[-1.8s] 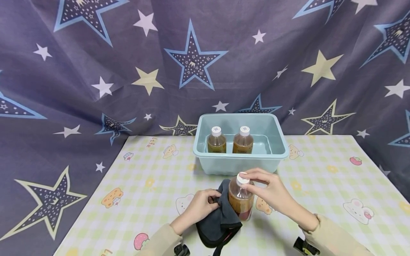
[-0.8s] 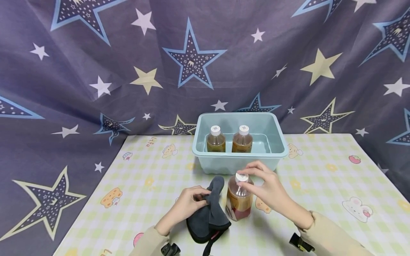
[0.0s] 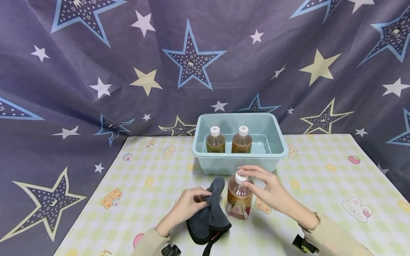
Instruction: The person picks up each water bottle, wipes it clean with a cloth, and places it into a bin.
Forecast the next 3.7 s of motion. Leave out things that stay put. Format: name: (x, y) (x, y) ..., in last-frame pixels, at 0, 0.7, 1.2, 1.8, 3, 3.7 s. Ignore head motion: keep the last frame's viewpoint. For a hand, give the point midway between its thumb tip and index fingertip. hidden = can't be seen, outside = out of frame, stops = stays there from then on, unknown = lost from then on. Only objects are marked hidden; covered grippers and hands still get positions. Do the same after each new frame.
dark grey cloth: (209, 215) (211, 213) (216, 207) (220, 206) (218, 216) (219, 211)
left hand: (206, 198) (207, 196) (211, 190) (215, 188) (214, 198) (214, 192)

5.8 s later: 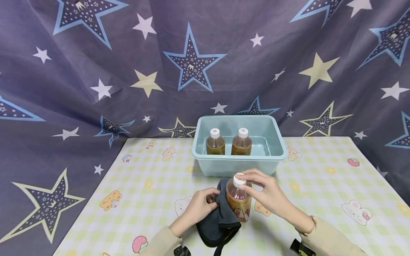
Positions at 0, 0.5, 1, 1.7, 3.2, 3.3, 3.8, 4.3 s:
dark grey cloth: (218, 218) (220, 209) (220, 209) (218, 217) (209, 216) stops
left hand: (214, 197) (214, 190) (214, 189) (214, 197) (204, 197) stops

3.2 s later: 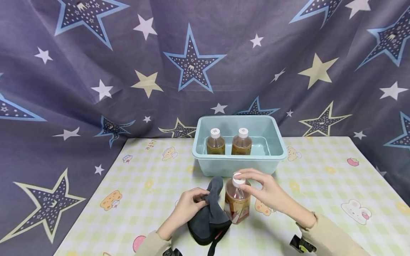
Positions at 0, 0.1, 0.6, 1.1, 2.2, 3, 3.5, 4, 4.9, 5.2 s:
dark grey cloth: (209, 215) (209, 215) (209, 215) (210, 215) (216, 207) (220, 209) (218, 215) stops
left hand: (204, 197) (204, 197) (204, 197) (205, 197) (209, 189) (213, 193) (212, 197) (212, 199) (212, 200) (212, 196)

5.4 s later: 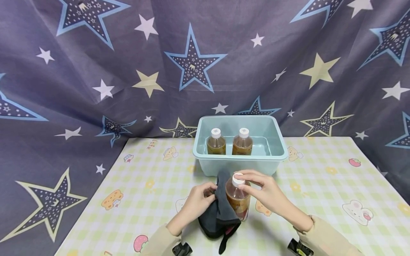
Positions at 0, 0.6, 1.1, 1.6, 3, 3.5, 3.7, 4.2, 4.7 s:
tea bottle with white cap: (238, 198) (239, 198) (238, 198) (238, 199) hidden (239, 198) (238, 198) (238, 198) (245, 185)
dark grey cloth: (219, 209) (220, 205) (220, 210) (218, 215) (220, 208) (220, 207) (220, 211) (218, 217) (218, 217)
left hand: (213, 192) (213, 189) (212, 194) (213, 198) (214, 191) (214, 191) (213, 195) (212, 200) (213, 201)

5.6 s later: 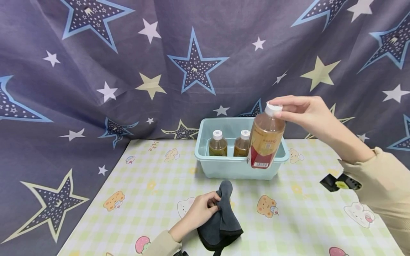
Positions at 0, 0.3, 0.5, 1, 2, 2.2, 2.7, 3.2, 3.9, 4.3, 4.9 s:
tea bottle with white cap: (267, 137) (270, 125) (272, 123) (272, 130) (268, 145) (268, 147) stops
dark grey cloth: (220, 220) (220, 220) (220, 220) (220, 220) (220, 221) (221, 221) (221, 221) (222, 221) (223, 220) (225, 220) (231, 217)
left hand: (214, 203) (215, 203) (215, 203) (215, 204) (215, 204) (216, 204) (217, 205) (218, 205) (219, 205) (221, 204) (228, 203)
right hand: (267, 110) (269, 98) (270, 96) (268, 105) (263, 128) (262, 131) (261, 136) (261, 138) (260, 138) (261, 135) (275, 138)

